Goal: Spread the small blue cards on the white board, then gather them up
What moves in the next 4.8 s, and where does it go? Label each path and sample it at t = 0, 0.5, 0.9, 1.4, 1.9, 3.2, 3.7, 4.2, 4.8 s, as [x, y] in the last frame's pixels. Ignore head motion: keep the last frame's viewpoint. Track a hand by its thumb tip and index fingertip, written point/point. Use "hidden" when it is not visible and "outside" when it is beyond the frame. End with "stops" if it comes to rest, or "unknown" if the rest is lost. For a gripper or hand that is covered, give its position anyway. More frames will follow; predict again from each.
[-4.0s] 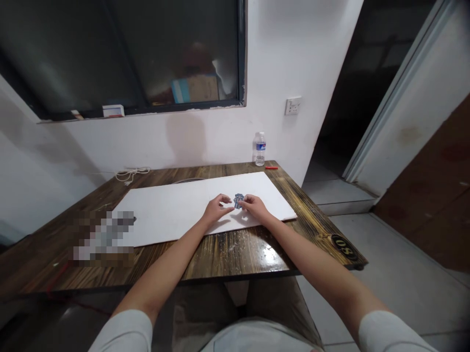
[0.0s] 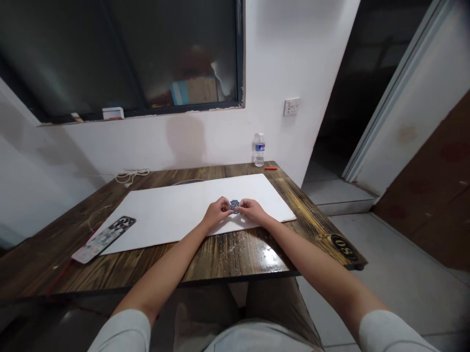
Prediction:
left hand: [235, 211]/[229, 206] [221, 205]/[219, 205] [223, 213]/[223, 210] [228, 209]/[230, 211] [229, 207]/[228, 208] [230, 210]/[232, 211] [230, 212]/[232, 212] [231, 211]/[234, 203] [232, 214]/[236, 203]

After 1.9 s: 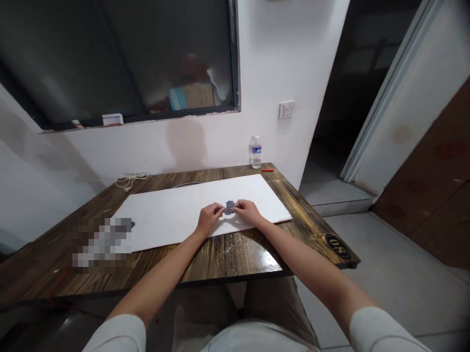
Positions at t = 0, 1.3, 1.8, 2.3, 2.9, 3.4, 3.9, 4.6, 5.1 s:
left hand: [225, 209]/[225, 210] [227, 212]/[229, 213] [227, 214]/[230, 214] [228, 213]/[232, 205] [229, 215]/[233, 205] [226, 213]/[228, 213] [229, 216]/[228, 209] [227, 215]/[228, 214] [226, 214]/[229, 212]

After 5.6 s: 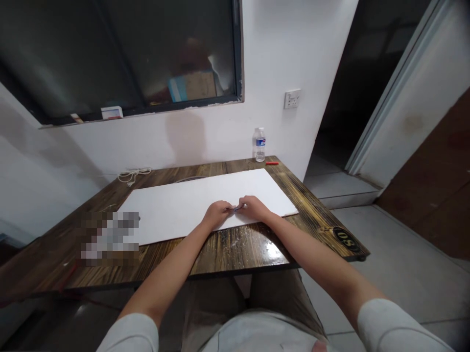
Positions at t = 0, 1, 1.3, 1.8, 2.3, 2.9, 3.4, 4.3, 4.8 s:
small blue patterned cards: [234, 208] [235, 213] [234, 209] [232, 204] stops
right hand: [239, 210]/[239, 210] [238, 218]/[242, 214] [236, 212]/[240, 210] [234, 207]/[236, 206] [233, 204]/[235, 209] [234, 200]/[237, 205] [237, 197]/[242, 202] [232, 209]/[235, 210] [234, 205]/[231, 208]

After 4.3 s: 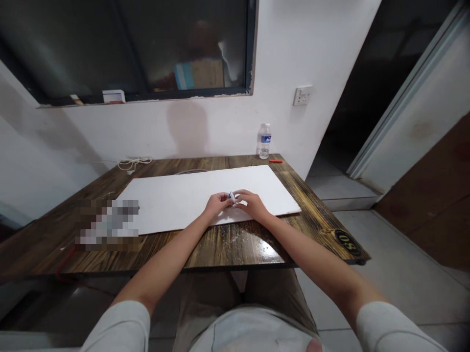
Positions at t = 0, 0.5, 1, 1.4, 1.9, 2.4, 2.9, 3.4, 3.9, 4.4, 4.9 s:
right hand: [233, 204]/[236, 205] [235, 201]/[233, 203] [235, 201]/[235, 195] [237, 199]/[237, 194] [237, 203]/[236, 202] [237, 206]/[238, 202] [237, 205]/[237, 202] [238, 205]/[237, 202] [237, 206]/[235, 201] [235, 205]/[234, 195] [239, 196]/[237, 192]

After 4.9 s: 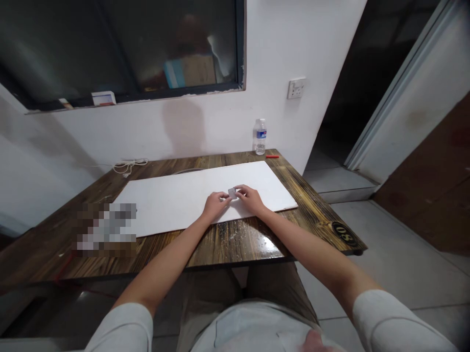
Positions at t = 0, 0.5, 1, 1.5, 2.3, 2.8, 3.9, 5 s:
small blue patterned cards: [232, 194] [232, 194] [233, 194] hidden hidden [210, 193] [223, 183] [214, 195]
left hand: [230, 198]/[229, 198] [238, 205]/[238, 195] [232, 210]/[228, 197] [241, 205]/[246, 204] [245, 201]/[249, 200] [229, 199]/[219, 188] [235, 186]/[227, 179] [247, 194]/[247, 184]
right hand: [236, 194]/[234, 189] [242, 187]/[241, 183] [242, 186]/[241, 184] [248, 183]/[245, 183] [253, 179]/[249, 182] [251, 180]/[246, 184] [251, 178]/[246, 184] [256, 174]/[251, 180]

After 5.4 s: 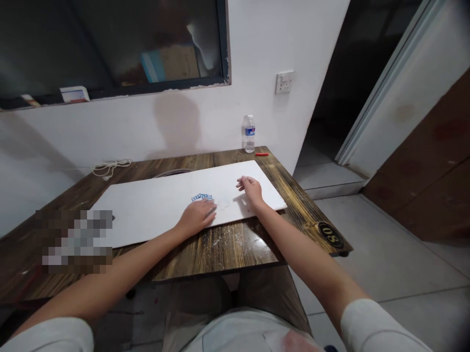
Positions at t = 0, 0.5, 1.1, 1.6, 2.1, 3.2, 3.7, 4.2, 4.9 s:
small blue patterned cards: [202, 198] [204, 188] [216, 198] [221, 193] [218, 197] [218, 194] [206, 195] [215, 197] [214, 197]
left hand: [214, 214]/[217, 207] [224, 197]/[217, 186] [213, 214]/[214, 204] [239, 215]/[243, 201] [214, 206]/[210, 196] [216, 185]/[218, 179] [240, 192]/[241, 192] [210, 208]/[212, 202] [226, 213]/[233, 212]
right hand: [242, 175]/[238, 182] [241, 175]/[237, 182] [242, 174]/[238, 182] [245, 176]/[240, 181] [235, 183]/[234, 188] [254, 172]/[249, 180] [253, 172]/[249, 180] [249, 174]/[245, 182] [248, 174]/[245, 181]

